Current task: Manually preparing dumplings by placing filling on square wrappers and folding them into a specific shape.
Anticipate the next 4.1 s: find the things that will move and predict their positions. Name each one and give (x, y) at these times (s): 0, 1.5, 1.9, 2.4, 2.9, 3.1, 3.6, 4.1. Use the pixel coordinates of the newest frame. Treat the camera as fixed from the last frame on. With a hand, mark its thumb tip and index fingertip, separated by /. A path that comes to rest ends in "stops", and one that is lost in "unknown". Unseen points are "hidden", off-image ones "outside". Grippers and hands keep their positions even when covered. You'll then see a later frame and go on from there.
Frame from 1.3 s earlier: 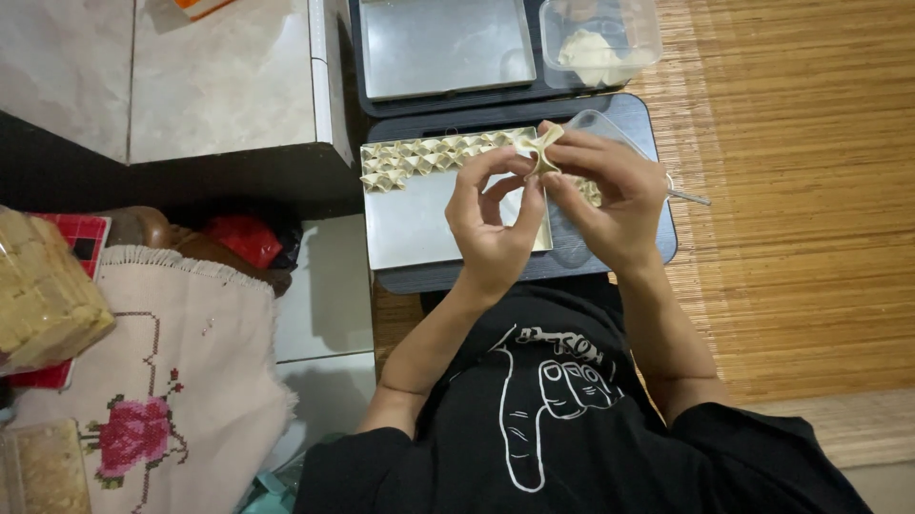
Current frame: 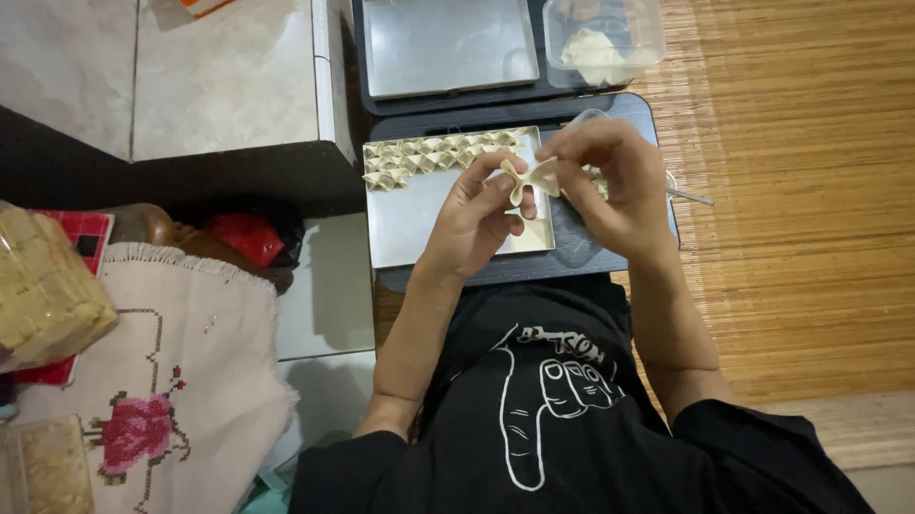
four-pointed folded dumpling: (528, 180) (534, 173) (541, 184) (549, 185) (551, 189) (551, 189) (547, 160) (527, 181)
left hand: (506, 180)/(520, 164) (516, 181)/(526, 165) (532, 185)/(533, 170) (541, 186)/(537, 168) (549, 194)/(542, 178) (551, 196)/(543, 182) (529, 195)/(518, 163) (532, 186)/(502, 170)
right hand: (554, 162)/(556, 156) (545, 178)/(552, 164) (538, 192)/(546, 174) (549, 184)/(549, 172) (547, 190)/(549, 177) (549, 187)/(548, 176) (552, 171)/(556, 164) (536, 185)/(537, 168)

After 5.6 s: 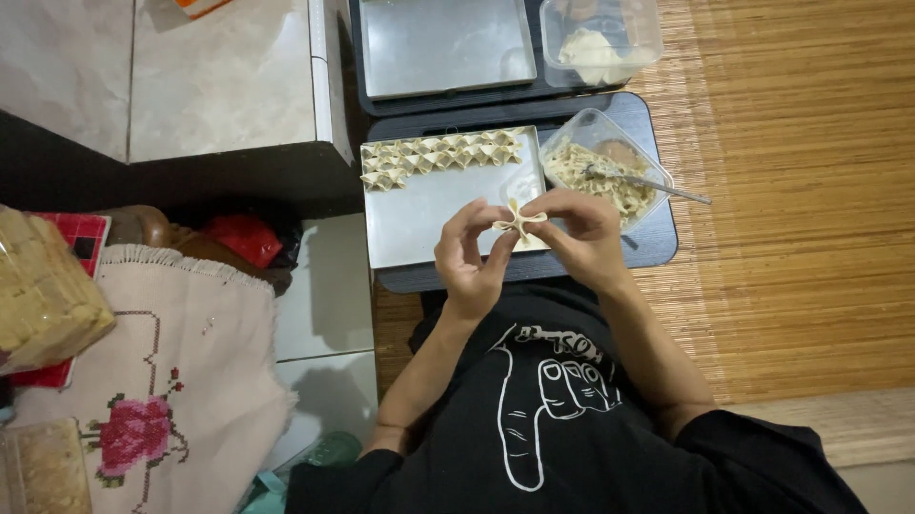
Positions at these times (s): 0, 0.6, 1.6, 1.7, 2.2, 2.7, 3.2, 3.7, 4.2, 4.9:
four-pointed folded dumpling: (518, 220) (525, 204) (521, 211) (520, 212) (505, 198) (534, 194) (537, 200) (539, 206) (527, 193) (534, 204)
left hand: (520, 228)/(483, 198) (531, 212)/(495, 186) (523, 213)/(494, 196) (524, 213)/(493, 197) (506, 204)/(479, 194) (528, 202)/(501, 177) (539, 208)/(514, 185) (543, 212)/(514, 186) (525, 202)/(500, 185) (535, 207)/(506, 186)
right hand: (520, 226)/(524, 211) (530, 209)/(535, 189) (524, 217)/(524, 203) (523, 218)/(523, 204) (511, 222)/(524, 189) (539, 198)/(544, 185) (538, 201)/(544, 187) (541, 207)/(542, 193) (520, 216)/(537, 191) (536, 208)/(537, 197)

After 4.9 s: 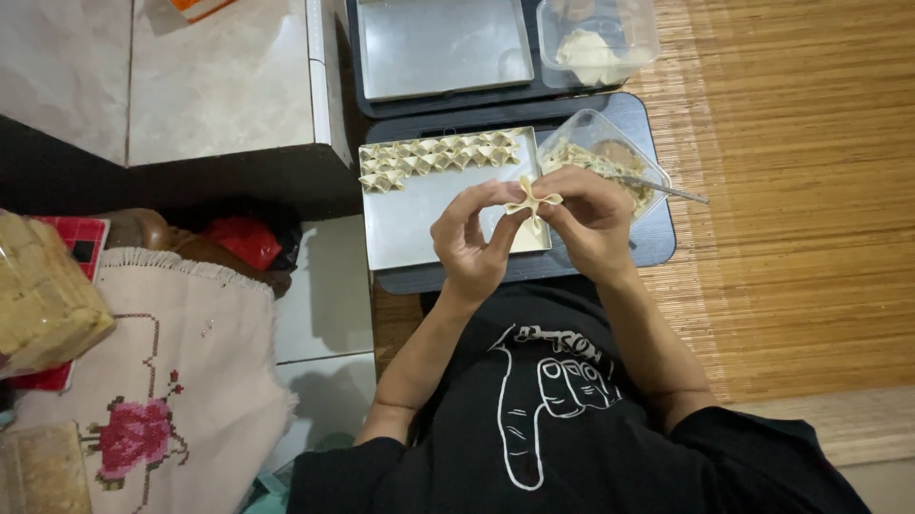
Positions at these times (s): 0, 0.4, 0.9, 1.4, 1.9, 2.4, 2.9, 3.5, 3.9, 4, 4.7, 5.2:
four-pointed folded dumpling: (532, 201) (514, 189) (535, 188) (532, 193) (514, 178) (534, 184) (531, 189) (533, 191) (527, 201) (527, 201) (536, 186) (535, 192)
left hand: (533, 205)/(504, 184) (518, 194)/(489, 176) (525, 205)/(491, 180) (534, 197)/(504, 172) (517, 185)/(472, 164) (534, 194)/(493, 161) (531, 193)/(484, 157) (523, 200)/(490, 168) (527, 207)/(493, 176) (527, 208)/(493, 176) (517, 205)/(491, 176) (535, 198)/(507, 172)
right hand: (534, 206)/(535, 195) (525, 201)/(537, 178) (537, 193)/(546, 182) (533, 196)/(539, 185) (516, 204)/(541, 170) (535, 190)/(541, 178) (533, 193)/(537, 179) (533, 193)/(544, 185) (527, 204)/(535, 194) (527, 204)/(535, 194) (531, 193)/(543, 185) (536, 196)/(540, 184)

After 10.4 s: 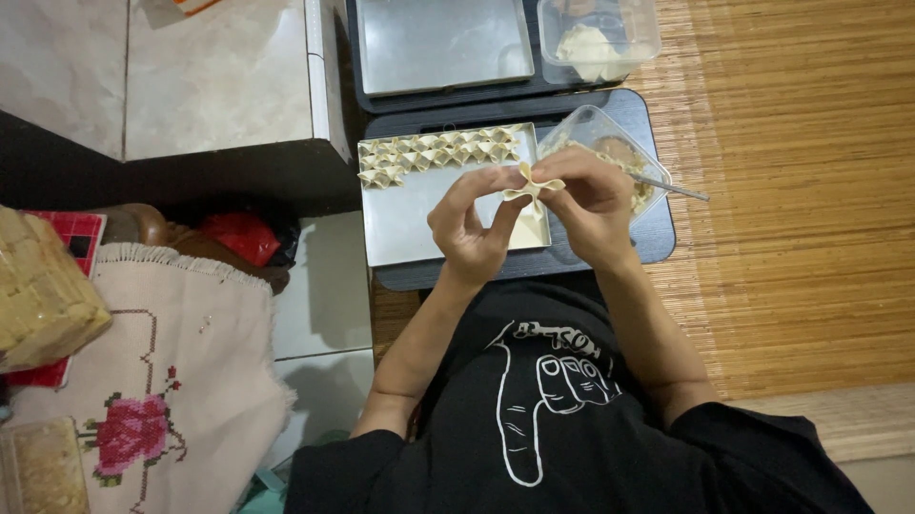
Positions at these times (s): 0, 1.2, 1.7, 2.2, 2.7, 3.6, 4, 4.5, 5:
four-pointed folded dumpling: (532, 188) (425, 180) (412, 180) stops
left hand: (534, 190)/(503, 169) (382, 212)/(361, 192) (388, 214)/(371, 192) (391, 214)/(372, 191) (385, 215)/(368, 194) (342, 179)/(374, 115) (465, 203)/(459, 169) (467, 208)/(456, 175) (468, 210)/(455, 177)
right hand: (534, 188)/(533, 176) (429, 181)/(427, 176) (421, 188)/(416, 165) (417, 183)/(413, 165) (460, 171)/(454, 164) (482, 218)/(476, 165) (515, 229)/(506, 204) (516, 227)/(516, 214) (522, 227)/(527, 226)

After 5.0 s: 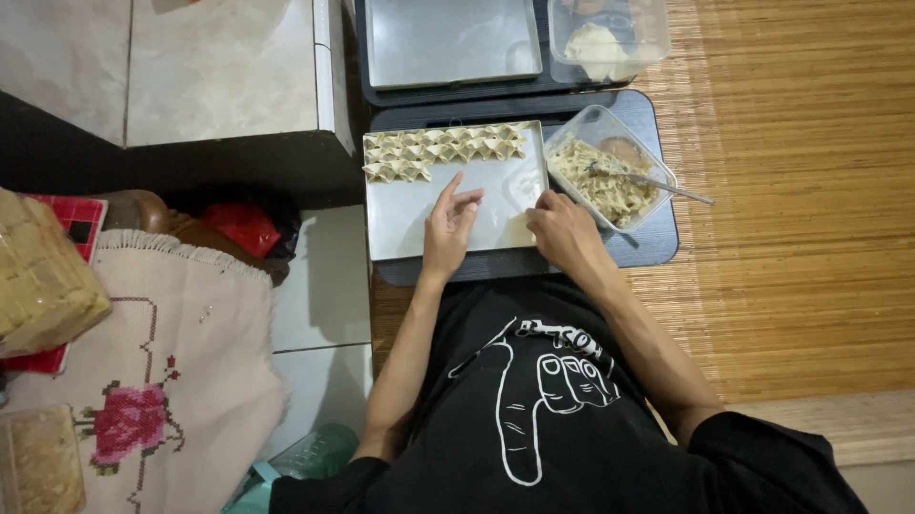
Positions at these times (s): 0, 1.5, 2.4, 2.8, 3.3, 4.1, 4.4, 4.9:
square dumpling wrapper: (522, 231) (522, 231) (533, 221) (544, 208) (487, 187) (458, 208) stops
metal fork: (652, 183) (652, 183) (652, 183) (652, 183) (652, 183) (640, 172) (634, 159) (638, 128)
left hand: (475, 206)/(463, 173) (477, 210)/(464, 175) (477, 210)/(468, 180) (470, 202)/(463, 177) (453, 174)/(480, 154) (446, 207)/(456, 182) stops
right hand: (528, 225)/(533, 223) (541, 223)/(551, 220) (546, 220)/(547, 214) (556, 199)/(555, 191) (552, 215)/(544, 200) (655, 184)/(656, 169) (627, 160)/(635, 145) (651, 114)/(638, 124)

